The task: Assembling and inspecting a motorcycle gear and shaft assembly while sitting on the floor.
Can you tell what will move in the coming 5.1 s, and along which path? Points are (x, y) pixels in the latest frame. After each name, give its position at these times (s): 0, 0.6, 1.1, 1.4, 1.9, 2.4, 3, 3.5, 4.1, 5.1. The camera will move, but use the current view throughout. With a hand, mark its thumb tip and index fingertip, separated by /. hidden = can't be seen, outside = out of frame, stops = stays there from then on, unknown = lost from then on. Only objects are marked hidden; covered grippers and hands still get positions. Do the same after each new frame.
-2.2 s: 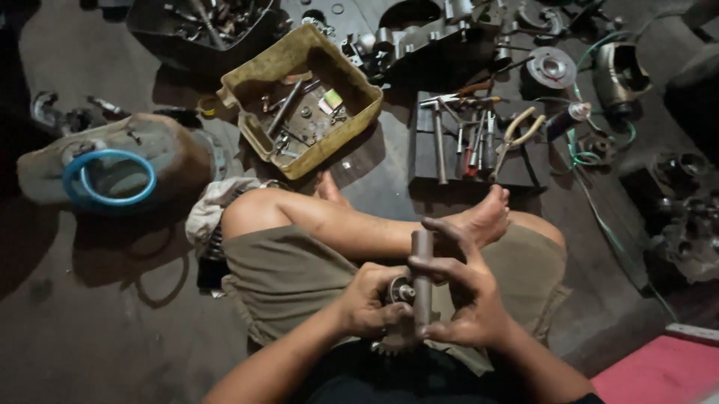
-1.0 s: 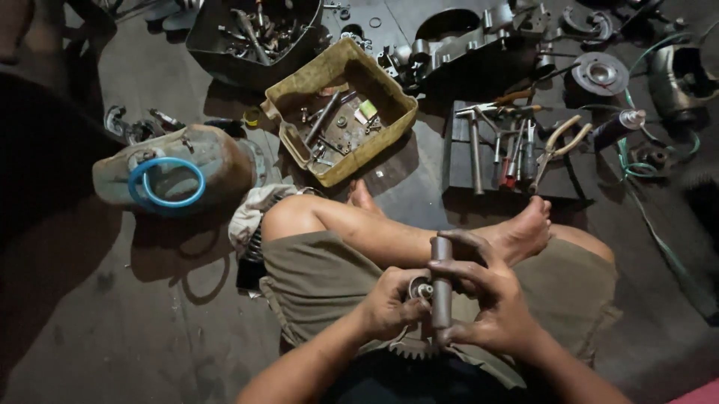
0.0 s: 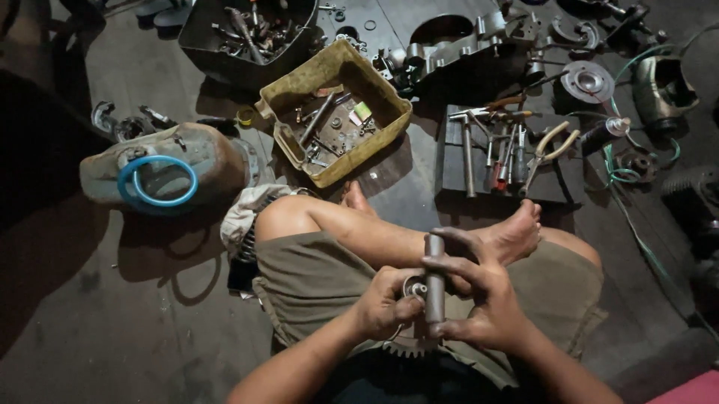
metal shaft with toothed sector gear: (413, 309) (394, 307) (396, 288) (410, 287) (429, 283) (433, 288) (428, 291) (432, 296) (429, 297) (419, 289)
dark metal tube: (435, 285) (416, 282) (419, 273) (560, 192) (583, 163) (467, 267) (457, 275) (456, 275) (448, 280) (444, 291)
left hand: (419, 303)/(428, 305) (396, 291)/(414, 298) (389, 257)/(399, 279) (403, 260)/(417, 288) (427, 258)/(436, 284) (439, 269)/(444, 283) (438, 279)/(429, 289) (444, 295)/(433, 300) (446, 306)/(445, 300) (435, 297)/(437, 294)
right hand: (428, 335)/(425, 263) (414, 337)/(405, 262) (421, 325)/(412, 250) (564, 206)/(564, 169) (555, 227)/(595, 127) (465, 320)/(458, 237) (444, 315)/(452, 247) (440, 321)/(447, 251) (441, 329)/(446, 251) (445, 329)/(436, 262)

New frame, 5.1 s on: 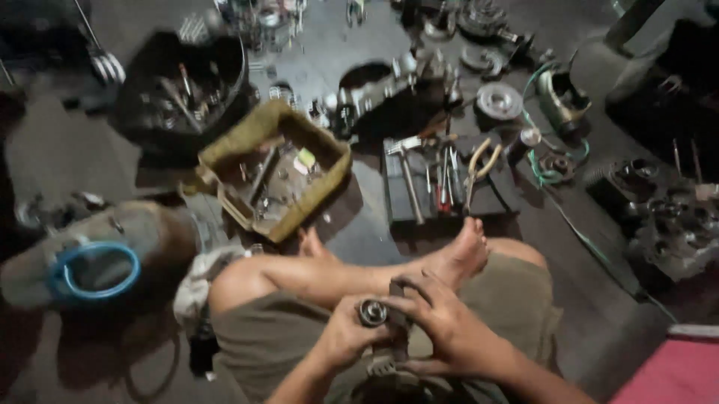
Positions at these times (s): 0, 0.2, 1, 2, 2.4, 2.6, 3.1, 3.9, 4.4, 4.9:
metal shaft with toothed sector gear: (376, 328) (373, 330) (371, 353) (319, 321) (385, 313) (402, 311) (418, 310) (418, 306) (414, 314) (400, 321)
dark metal tube: (399, 325) (401, 330) (393, 350) (428, 298) (437, 292) (430, 306) (433, 303) (431, 294) (418, 297) (408, 302)
left hand: (392, 333)/(394, 329) (393, 334)/(390, 328) (388, 360)/(400, 340) (296, 310)/(317, 296) (383, 310)/(387, 289) (401, 309)/(404, 280) (422, 315)/(425, 285) (413, 307)/(418, 284) (415, 321)/(415, 310) (398, 329)/(399, 319)
right hand: (407, 364)/(385, 299) (413, 371)/(394, 299) outside/(395, 315) (435, 312)/(431, 285) (446, 320)/(446, 281) (436, 331)/(434, 292) (432, 326)/(433, 287) (440, 320)/(430, 284) (431, 321)/(431, 297) (439, 332)/(417, 303)

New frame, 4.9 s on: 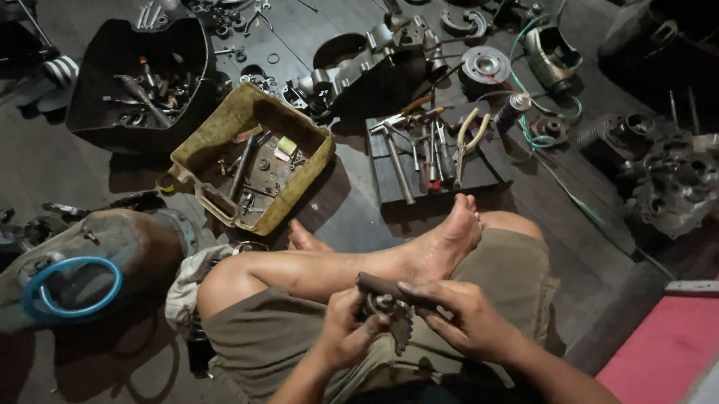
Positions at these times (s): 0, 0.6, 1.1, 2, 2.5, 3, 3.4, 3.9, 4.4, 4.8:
metal shaft with toothed sector gear: (390, 312) (362, 308) (308, 304) (351, 321) (361, 327) (365, 333) (373, 328) (381, 342) (367, 341) (353, 325)
dark metal tube: (397, 292) (382, 289) (322, 283) (368, 305) (371, 294) (368, 302) (372, 295) (369, 301) (354, 303) (367, 298)
left hand: (387, 320)/(388, 309) (359, 308)/(371, 298) (421, 278)/(429, 257) (354, 325)/(355, 303) (361, 334)/(366, 304) (360, 336)/(374, 307) (367, 334)/(378, 311) (386, 348)/(383, 325) (366, 353)/(366, 325) (347, 327)/(356, 301)
right hand: (430, 319)/(405, 292) (419, 309)/(393, 287) (374, 304)/(343, 280) (395, 335)/(379, 306) (397, 321)/(383, 295) (396, 333)/(378, 305) (402, 328)/(388, 297) (401, 329)/(383, 298) (388, 334)/(370, 301) (406, 323)/(384, 293)

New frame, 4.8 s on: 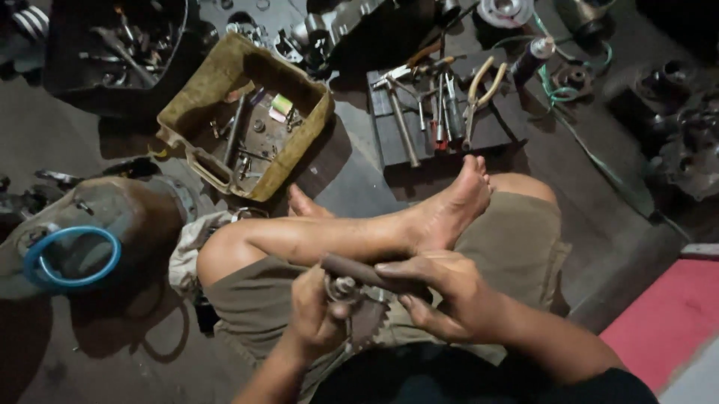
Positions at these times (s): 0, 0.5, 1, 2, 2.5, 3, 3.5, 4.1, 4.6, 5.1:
metal shaft with toothed sector gear: (354, 303) (354, 295) (367, 298) (389, 294) (373, 292) (374, 303) (80, 332) (386, 315) (373, 312) (355, 315)
dark metal tube: (368, 275) (368, 273) (369, 269) (388, 253) (381, 266) (376, 273) (385, 271) (380, 277) (380, 286) (378, 293)
left hand: (347, 306)/(357, 277) (349, 298)/(361, 280) (363, 302)/(378, 277) (390, 299)/(397, 275) (372, 297)/(382, 271) (363, 305)/(367, 279) (49, 338)/(28, 320) (380, 320)/(386, 285) (371, 316)/(378, 292) (360, 321)/(367, 287)
right hand: (410, 300)/(386, 271) (403, 300)/(382, 271) (408, 298)/(384, 268) (417, 276)/(405, 257) (414, 295)/(399, 269) (410, 298)/(385, 269) (414, 288)/(390, 264) (417, 301)/(392, 272) (409, 312)/(387, 280) (406, 318)/(382, 288)

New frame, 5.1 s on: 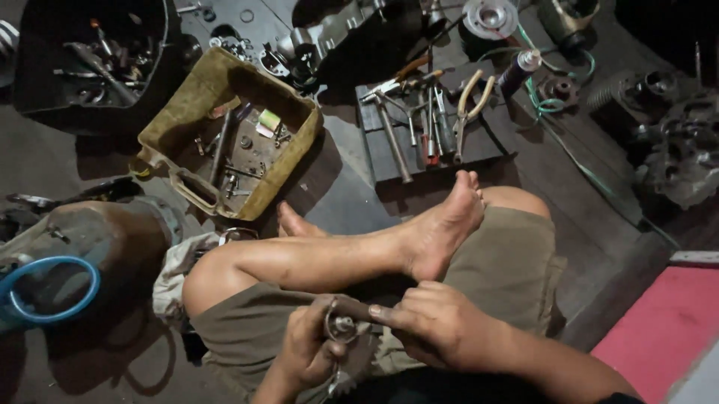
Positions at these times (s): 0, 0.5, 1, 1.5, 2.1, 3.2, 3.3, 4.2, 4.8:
metal shaft with toothed sector gear: (346, 337) (345, 316) (350, 309) (355, 296) (352, 268) (356, 278) (356, 283) (357, 283) (313, 300)
dark metal tube: (368, 313) (376, 290) (413, 262) (396, 266) (385, 267) (384, 290) (390, 277) (408, 251) (417, 266)
left hand: (351, 344)/(357, 305) (345, 332)/(354, 291) (355, 329)/(357, 276) (363, 306)/(350, 287) (357, 281)/(347, 260) (362, 302)/(358, 276) (362, 303)/(358, 277) (357, 301)/(357, 278) (306, 316)/(323, 305)
right hand: (398, 337)/(373, 309) (407, 323)/(383, 304) (428, 278)/(416, 248) (413, 278)/(403, 260) (385, 271)/(383, 259) (390, 269)/(388, 275) (392, 264)/(392, 264) (402, 247)/(400, 238) (412, 267)/(409, 247)

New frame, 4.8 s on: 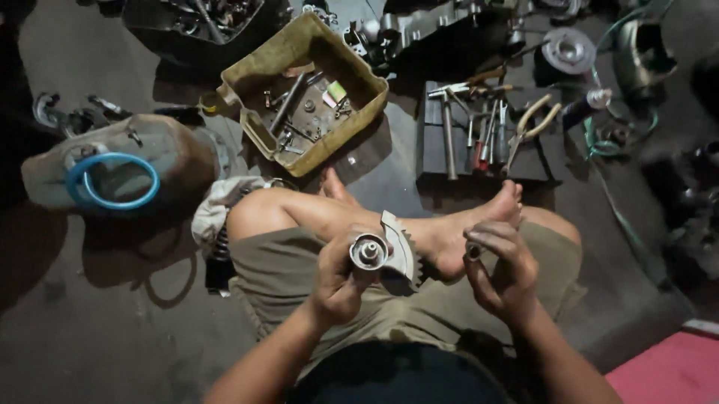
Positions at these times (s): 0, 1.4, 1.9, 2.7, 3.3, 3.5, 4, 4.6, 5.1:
metal shaft with toothed sector gear: (380, 252) (382, 306) (402, 289) (402, 279) (399, 272) (394, 272) (394, 268) (401, 267) (394, 283)
dark metal tube: (475, 251) (454, 277) (437, 288) (433, 268) (436, 270) (429, 273) (426, 270) (429, 280) (417, 287)
left hand: (373, 263)/(385, 260) (375, 307)/(385, 312) (412, 314)/(408, 288) (409, 298)/(411, 269) (411, 293)/(409, 257) (406, 288)/(404, 262) (406, 280)/(409, 261) (405, 288)/(410, 257) (402, 303)/(403, 266)
right hand: (469, 251)/(472, 231) (447, 280)/(450, 263) (437, 286)/(443, 273) (439, 274)/(442, 260) (441, 279)/(439, 260) (432, 280)/(426, 264) (427, 277)/(424, 257) (424, 293)/(426, 267) (416, 297)/(412, 281)

